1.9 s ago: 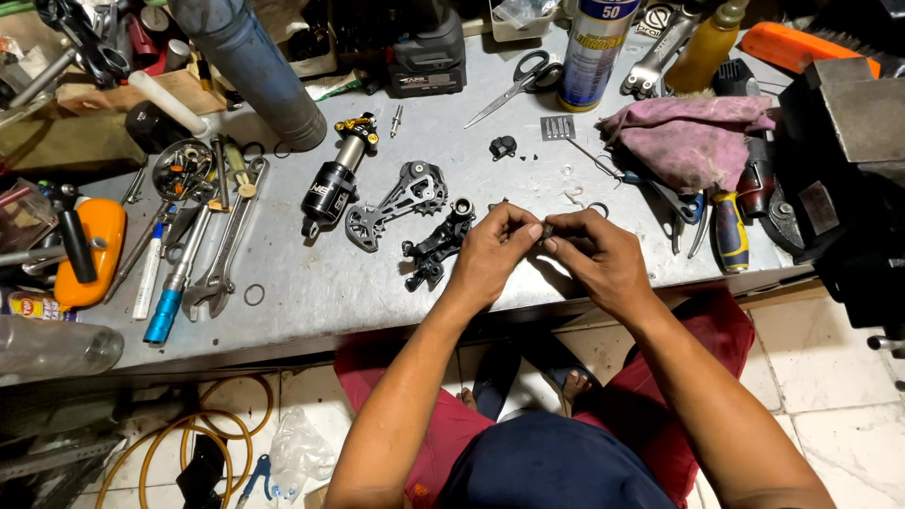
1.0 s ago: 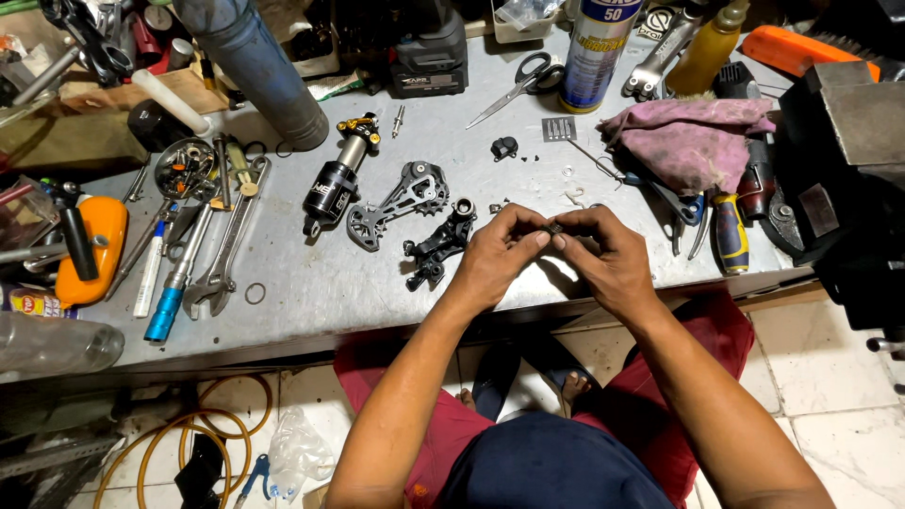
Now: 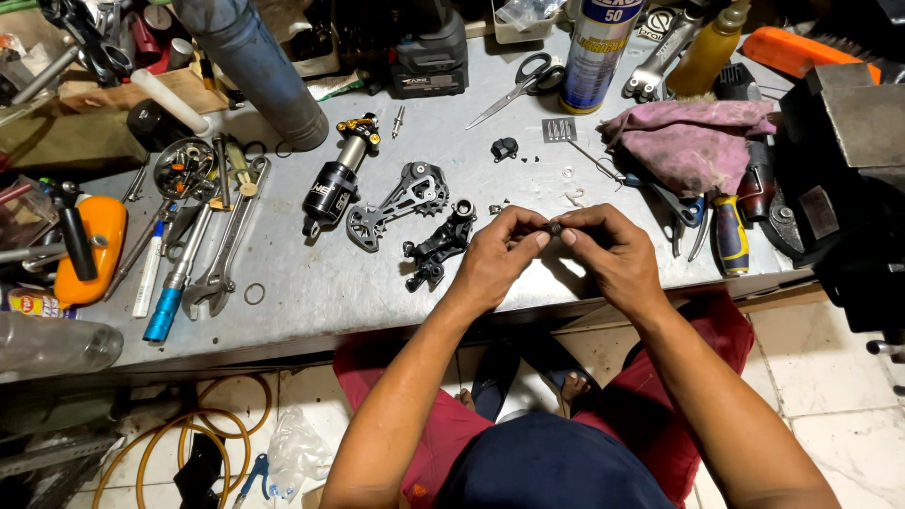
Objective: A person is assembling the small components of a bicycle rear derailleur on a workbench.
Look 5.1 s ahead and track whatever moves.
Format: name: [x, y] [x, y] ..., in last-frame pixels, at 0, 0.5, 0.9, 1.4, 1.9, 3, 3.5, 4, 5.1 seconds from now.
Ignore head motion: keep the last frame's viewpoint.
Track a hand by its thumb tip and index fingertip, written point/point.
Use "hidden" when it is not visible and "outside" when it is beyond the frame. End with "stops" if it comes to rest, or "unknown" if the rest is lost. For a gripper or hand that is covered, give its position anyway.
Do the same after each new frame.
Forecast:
small metal cylinder: [556, 228] [555, 232] [555, 234] [553, 230] [558, 227] [557, 230] [576, 214] [574, 213] [555, 220]
right hand: [561, 233]/[564, 220] [551, 245]/[553, 222] [553, 249]/[557, 224] [556, 242]/[555, 220] [566, 230]/[561, 213] [552, 240]/[550, 219] [579, 226]/[579, 203] [575, 223]/[579, 204] [560, 233]/[562, 217]

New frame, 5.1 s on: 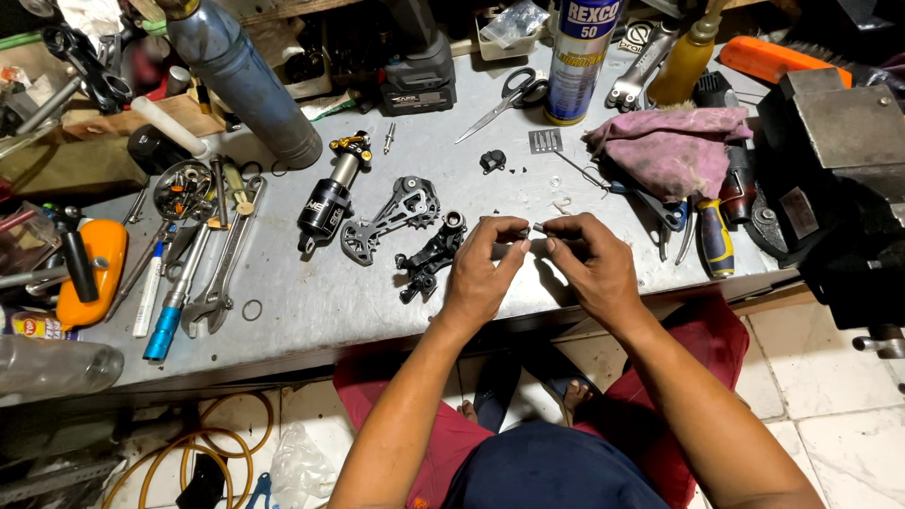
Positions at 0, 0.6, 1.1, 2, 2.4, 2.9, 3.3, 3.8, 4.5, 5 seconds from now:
black derailleur body: [431, 257] [431, 257] [431, 257] [431, 257] [431, 257] [442, 245] [418, 247] [421, 276] [406, 275] [414, 271]
left hand: [525, 240]/[522, 224] [537, 254]/[531, 243] [540, 254]/[531, 243] [438, 271]/[415, 243] [468, 258]/[434, 219] [463, 258]/[444, 213] [454, 251]/[421, 206] [422, 241]/[437, 223] [426, 257]/[445, 231] [427, 258]/[445, 229]
right hand: [547, 241]/[548, 225] [546, 241]/[547, 227] [550, 248]/[550, 234] [545, 246]/[548, 234] [544, 245]/[545, 235] [545, 245]/[546, 233] [545, 243]/[547, 232] [546, 244]/[548, 233] [554, 238]/[547, 229] [572, 229]/[563, 219]

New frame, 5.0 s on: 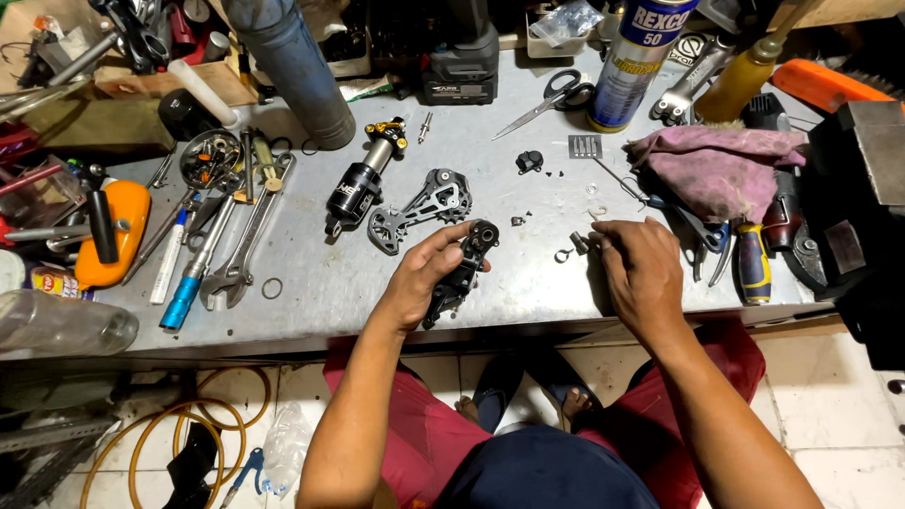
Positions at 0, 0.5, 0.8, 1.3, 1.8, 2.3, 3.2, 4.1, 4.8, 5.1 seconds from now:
left hand: [458, 255]/[477, 228] [457, 258]/[477, 230] [458, 259]/[477, 230] [460, 260]/[478, 230] [464, 263]/[481, 231] [464, 263]/[480, 232] [493, 287]/[477, 228] [501, 292]/[483, 230] [495, 286]/[481, 230] [496, 286]/[482, 229]
right hand: [606, 240]/[599, 229] [605, 238]/[599, 228] [604, 239]/[597, 228] [601, 237]/[595, 229] [600, 239]/[596, 231] [599, 241]/[595, 231] [511, 272]/[516, 262] [504, 261]/[510, 262] [506, 236]/[511, 238] [490, 257]/[498, 253]

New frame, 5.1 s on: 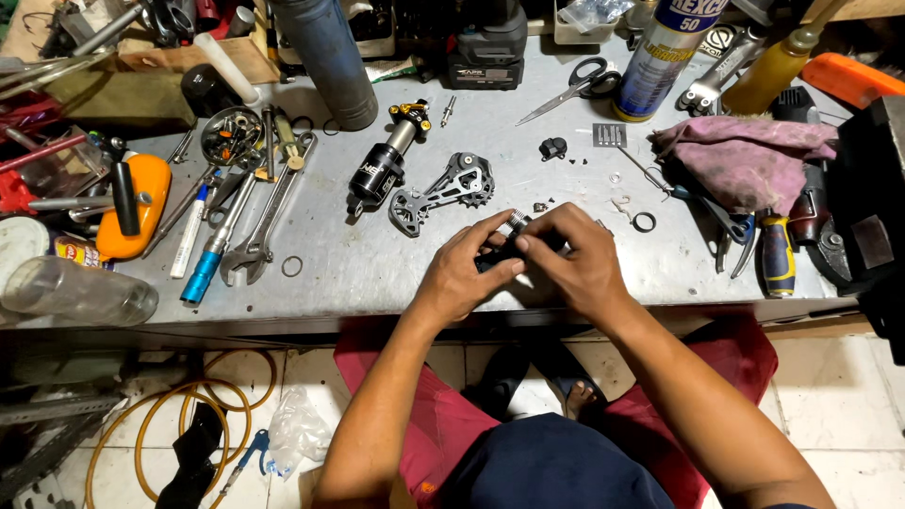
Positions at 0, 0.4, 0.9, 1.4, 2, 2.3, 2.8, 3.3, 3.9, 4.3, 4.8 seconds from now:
left hand: [521, 269]/[508, 212] [520, 267]/[507, 213] [505, 253]/[489, 207] [500, 249]/[486, 206] [499, 248]/[485, 205] [498, 245]/[485, 203] [501, 245]/[486, 203] [502, 249]/[489, 204] [510, 255]/[497, 207] [514, 262]/[501, 210] [511, 255]/[496, 207]
right hand: [519, 239]/[525, 236] [535, 218]/[541, 219] [635, 220]/[635, 214] [626, 225]/[627, 221] [625, 228]/[627, 223] [626, 226]/[627, 221] [627, 226]/[628, 221] [625, 225]/[625, 217] [532, 232]/[523, 212] [527, 245]/[505, 222] [582, 249]/[593, 231]

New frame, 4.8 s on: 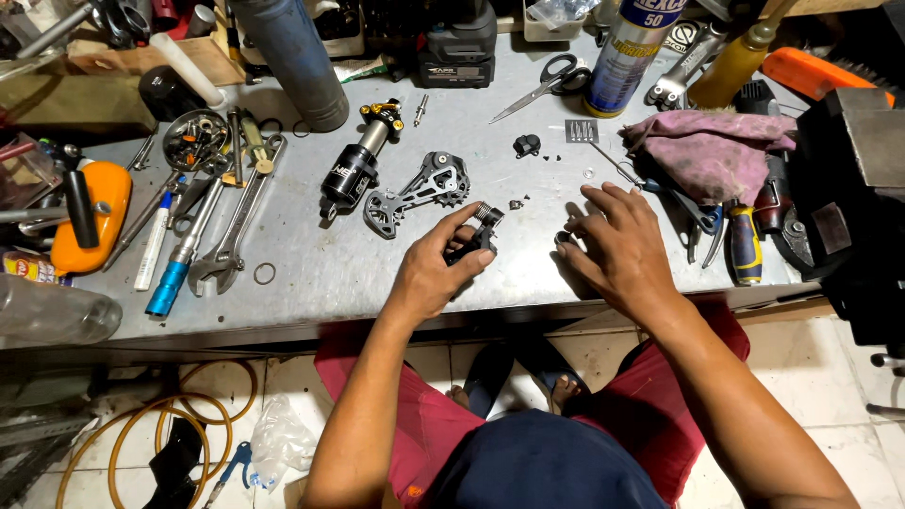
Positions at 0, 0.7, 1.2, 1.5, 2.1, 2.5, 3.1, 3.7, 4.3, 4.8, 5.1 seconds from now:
left hand: [490, 255]/[473, 207] [488, 255]/[472, 207] [488, 254]/[472, 206] [488, 255]/[473, 205] [491, 260]/[474, 209] [494, 274]/[483, 209] [489, 268]/[483, 208] [501, 273]/[482, 211] [495, 265]/[475, 209] [489, 262]/[472, 210] [476, 253]/[458, 205]
right hand: [560, 246]/[570, 228] [553, 241]/[557, 225] [545, 240]/[541, 226] [532, 238]/[531, 226] [511, 240]/[508, 229] [494, 259]/[508, 228] [486, 258]/[500, 213] [509, 220]/[508, 213] [512, 205]/[508, 210] [496, 242]/[494, 232] [521, 218]/[518, 213]

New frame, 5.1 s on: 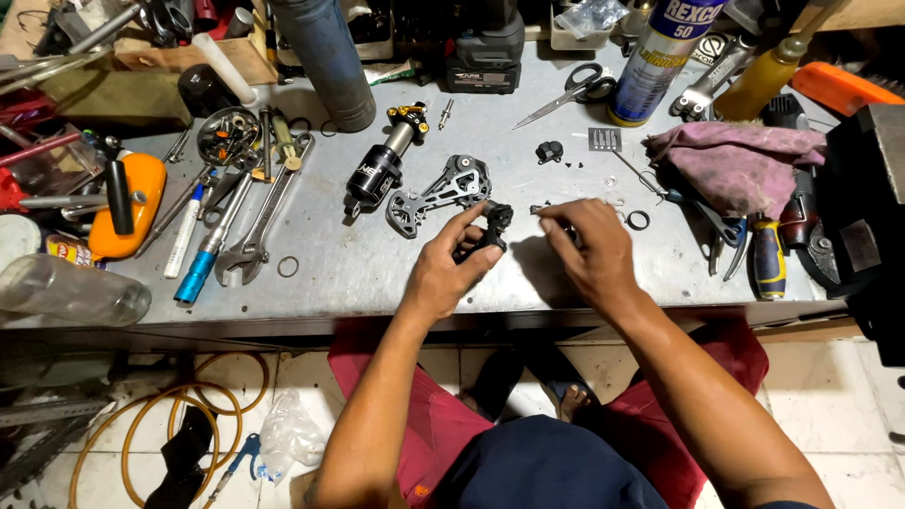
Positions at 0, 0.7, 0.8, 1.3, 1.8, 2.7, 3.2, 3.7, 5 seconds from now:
black derailleur body: [486, 233] [482, 233] [481, 229] [499, 219] [503, 221] [500, 214] [500, 216] [498, 215] [501, 229]
left hand: [495, 253]/[479, 206] [488, 249]/[473, 204] [484, 245]/[470, 201] [504, 211]/[503, 177] [511, 225]/[499, 180] [517, 234]/[493, 179] [518, 237]/[492, 178] [520, 237]/[492, 177] [507, 226]/[497, 184]
right hand: [542, 221]/[539, 216] [537, 216]/[539, 204] [534, 210]/[538, 200] [533, 197]/[529, 188] [527, 210]/[523, 202] stops

